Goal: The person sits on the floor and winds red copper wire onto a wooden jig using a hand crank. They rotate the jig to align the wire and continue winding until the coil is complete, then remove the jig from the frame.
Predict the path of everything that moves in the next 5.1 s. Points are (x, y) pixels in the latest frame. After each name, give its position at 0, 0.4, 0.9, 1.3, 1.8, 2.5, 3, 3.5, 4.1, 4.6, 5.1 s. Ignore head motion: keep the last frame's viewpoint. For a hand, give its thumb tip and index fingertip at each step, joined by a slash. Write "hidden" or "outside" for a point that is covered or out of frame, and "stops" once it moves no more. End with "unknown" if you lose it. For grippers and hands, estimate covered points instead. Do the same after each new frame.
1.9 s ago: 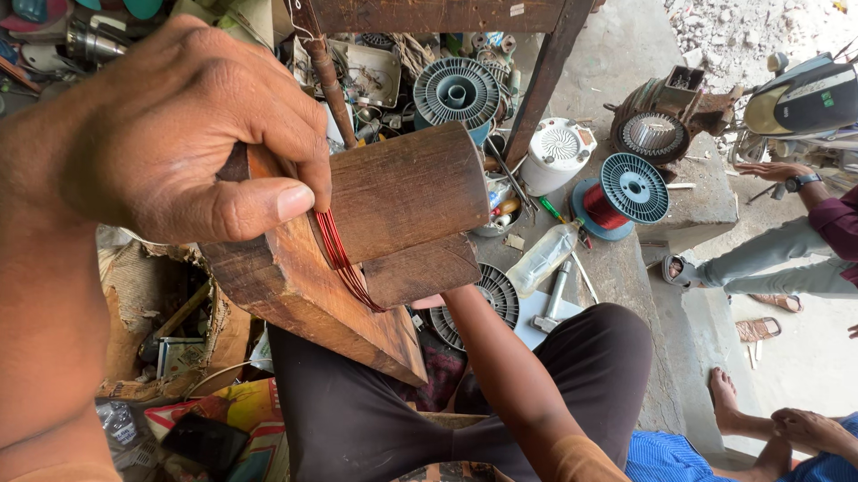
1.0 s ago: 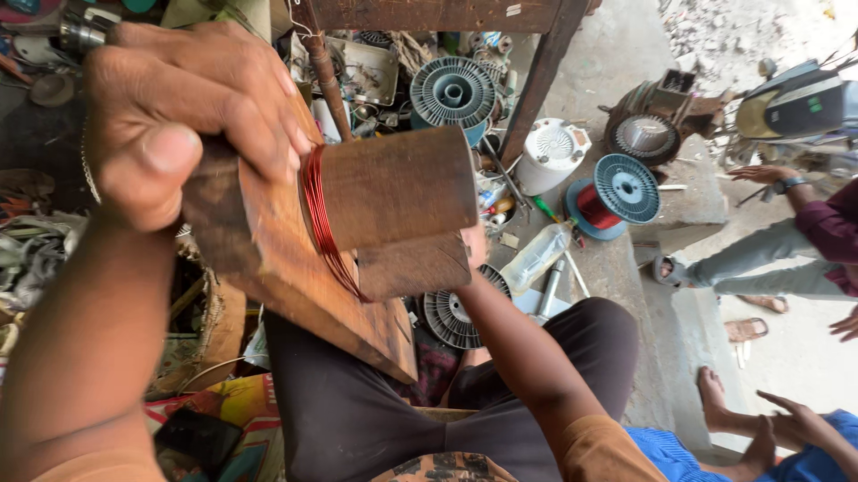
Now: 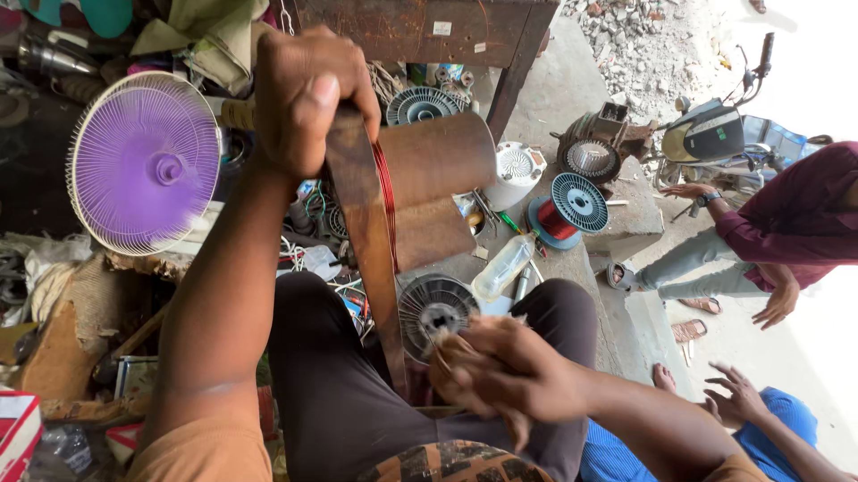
wooden coil-winding jig: (395, 221) (377, 205) (392, 223) (388, 244) (341, 187) (366, 238) (357, 228) (364, 238) (384, 245) (359, 262) (340, 198)
red copper wire coil: (386, 194) (366, 169) (386, 192) (384, 235) (329, 160) (341, 189) (351, 214) (356, 231) (375, 245) (359, 259) (332, 178)
brownish-pink cloth rag: (469, 375) (489, 357) outside (461, 80) (404, 402) outside (352, 13) (468, 128) (620, 29) (394, 148) (403, 346)
left hand: (324, 84)/(354, 123) (303, 47)/(337, 94) (329, 78)/(364, 114) (305, 157)/(359, 184) (235, 28)/(296, 81) (303, 80)/(342, 110) (273, 126)/(326, 159) (314, 201)/(342, 188) (331, 225)/(319, 202) (296, 248)/(306, 226) (271, 102)/(298, 117)
right hand: (455, 382)/(468, 394) (490, 385)/(473, 370) (436, 20)/(422, 2) (394, 93)/(377, 62) (416, 410)/(407, 407) (400, 153)/(363, 177) (345, 84)/(332, 60) (314, 72)/(306, 74) (448, 83)/(423, 92) (371, 173)/(349, 151) (419, 363)/(407, 359)

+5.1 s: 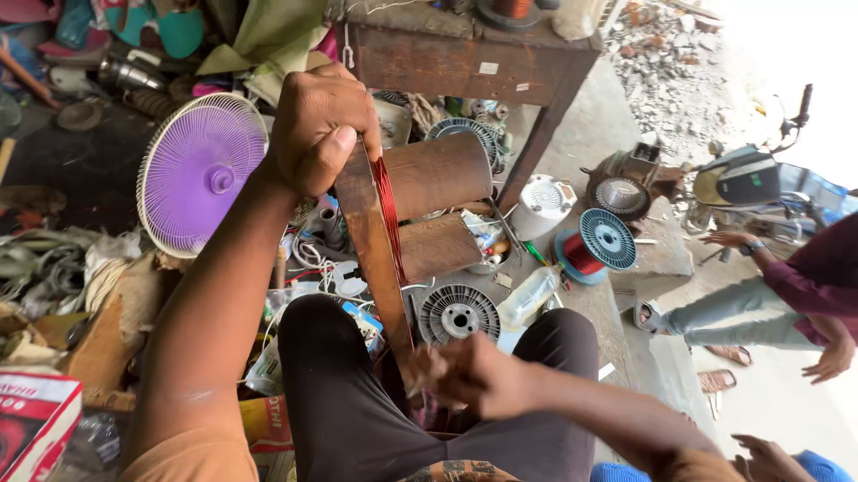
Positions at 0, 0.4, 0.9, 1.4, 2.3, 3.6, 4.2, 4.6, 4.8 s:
wooden coil-winding jig: (395, 228) (408, 237) (405, 259) (425, 244) (438, 251) (436, 269) (460, 282) (483, 286) (480, 287)
red copper wire coil: (387, 208) (403, 216) (402, 240) (427, 217) (424, 243) (418, 273) (430, 291) (438, 316) (437, 327)
brownish-pink cloth rag: (429, 368) (443, 293) (413, 181) (537, 98) (452, 149) (469, 209) (554, 296) (555, 239) (480, 225)
left hand: (352, 143)/(368, 154) (375, 152)/(385, 162) (368, 154)/(385, 158) (407, 160)/(413, 162) (403, 194)/(408, 197) (390, 259)/(399, 245) (437, 319)/(436, 284) (444, 339)/(419, 299) (452, 346)/(420, 302)
right hand: (442, 386)/(431, 381) (462, 302)/(445, 294) (429, 172)/(407, 148) (446, 153)/(437, 130) (469, 164)/(443, 143) (482, 253)/(452, 216) (479, 238)/(457, 206) (517, 258)/(476, 222) (486, 245)/(468, 217)

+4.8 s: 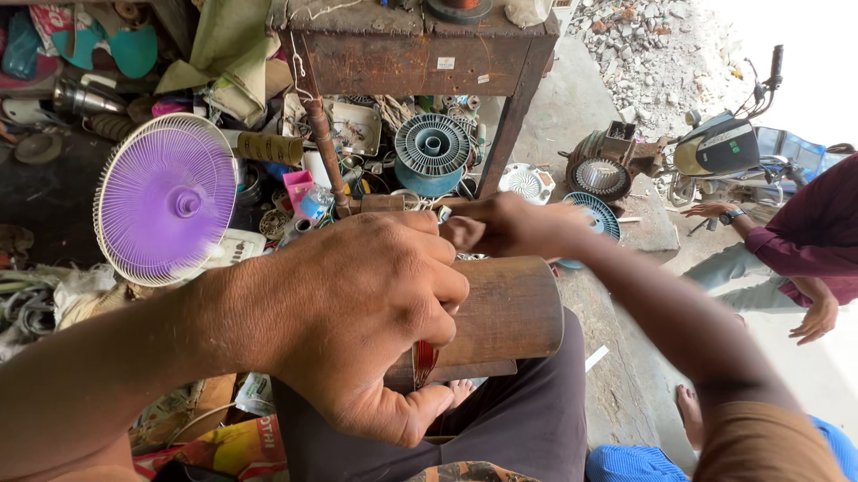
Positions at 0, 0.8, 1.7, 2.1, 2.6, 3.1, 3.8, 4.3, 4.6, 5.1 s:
wooden coil-winding jig: (463, 328) (428, 302) (388, 284) (378, 290) (358, 277) (359, 280) (348, 273) (341, 279) (323, 282) hidden
red copper wire coil: (425, 359) (401, 312) (368, 280) (361, 281) (341, 284) (346, 302) (339, 296) (330, 303) (305, 308) hidden
brownish-pink cloth rag: (465, 233) hidden (479, 341) (476, 339) (485, 332) (492, 338) (517, 266) (508, 372) (484, 375) (490, 376)
left hand: (435, 406)/(395, 351) (415, 341)/(360, 300) (369, 293)/(352, 266) (323, 290)/(365, 241) (277, 188)/(369, 193) (280, 187)/(369, 195) (266, 192)/(355, 193) (275, 186)/(356, 184) (250, 184)/(335, 179) unknown
right hand: (473, 254)/(451, 225) (391, 315)/(385, 306) (407, 327)/(399, 322) (407, 329)/(400, 325) (405, 335)/(397, 329) (391, 345)/(389, 329) (496, 253)/(491, 255) (440, 366)/(454, 361) (413, 361)/(427, 345) (483, 323)/(502, 325)

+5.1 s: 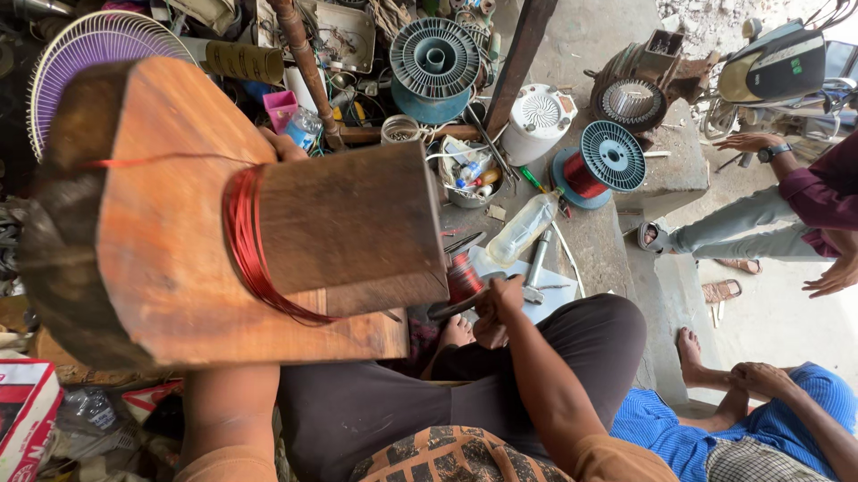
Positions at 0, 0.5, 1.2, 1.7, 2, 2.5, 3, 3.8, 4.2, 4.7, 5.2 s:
wooden coil-winding jig: hidden hidden hidden hidden hidden hidden (334, 216) (380, 187) (395, 195) (403, 183) (436, 203)
red copper wire coil: hidden hidden (296, 208) (320, 206) (320, 217) (321, 212) (332, 209) (315, 209) (318, 199) (324, 182) (379, 225)
brownish-pink cloth rag: (491, 321) (486, 328) (497, 224) (437, 285) (412, 301) (421, 305) (427, 305) (436, 402) outside (524, 45) (531, 72)
black ribbed wire spool: (463, 281) (462, 274) (434, 311) stops
right hand: (486, 267)/(507, 270) (471, 284)/(475, 285) (515, 206)/(519, 181) (407, 197)/(409, 170) (387, 236)/(390, 213) (391, 276)/(391, 258) (402, 276)/(399, 266) (448, 416)/(419, 395) (391, 128)/(359, 135) (389, 158)/(330, 171) outside

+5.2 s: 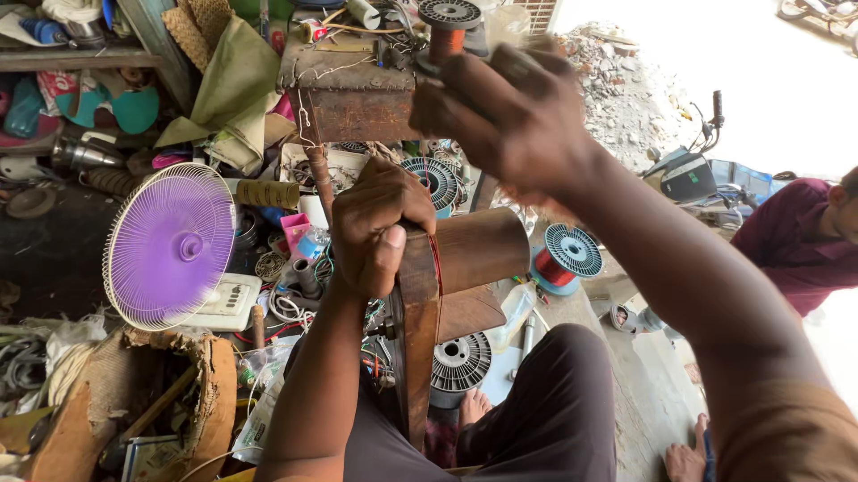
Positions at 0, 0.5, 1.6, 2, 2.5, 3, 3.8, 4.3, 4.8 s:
wooden coil-winding jig: (440, 288) (437, 295) (431, 314) (400, 297) (420, 308) (385, 281) (413, 276) (419, 275) (423, 276)
red copper wire coil: (437, 268) (436, 278) (414, 321) (393, 307) (404, 310) (380, 268) (406, 256) (423, 261) (424, 261)
brownish-pink cloth rag: (516, 181) (539, 273) (429, 234) (469, 290) (419, 233) (478, 432) (432, 190) (596, 224) (515, 184)
left hand: (402, 226)/(422, 227) (406, 238)/(421, 236) (410, 338)/(399, 313) (389, 288)/(388, 274) (399, 320)/(397, 301) (362, 229)/(358, 219) (375, 214)/(381, 209) (392, 202)/(392, 208) (388, 200)/(394, 203)
right hand: (440, 112)/(427, 106) (438, 235)/(428, 235) (414, 270)/(403, 251) (400, 266)/(389, 237) (397, 296)/(382, 263) (455, 428)/(457, 421) (413, 197)/(411, 189) (482, 300)/(477, 294) (496, 195)/(537, 176)

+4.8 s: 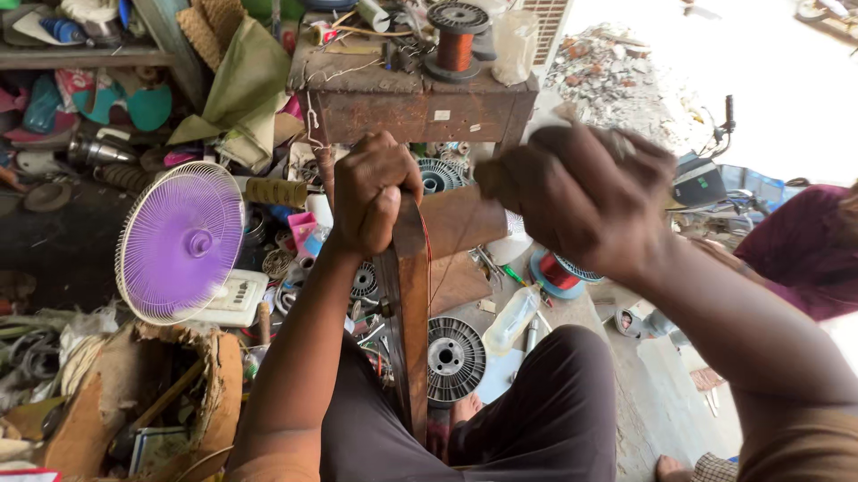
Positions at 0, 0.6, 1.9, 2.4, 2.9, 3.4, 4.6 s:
wooden coil-winding jig: (429, 268) (450, 229) (402, 217) (394, 214) (417, 218) (463, 253) (413, 210)
red copper wire coil: (428, 244) (446, 216) (397, 185) (386, 232) (407, 194) (452, 260) (403, 191)
brownish-pink cloth rag: (503, 181) (533, 46) outside (479, 213) outside (530, 34) (556, 188)
left hand: (399, 192)/(404, 195) (418, 165)/(423, 170) (355, 122)/(378, 145) (342, 151)/(358, 169) (382, 178)/(400, 176) (423, 265)/(426, 244) (370, 155)/(378, 164)
right hand: (487, 189)/(521, 175) outside (448, 44)/(437, 54) (403, 190)/(399, 185) (409, 8)/(437, 2) outside (484, 291)/(476, 286)

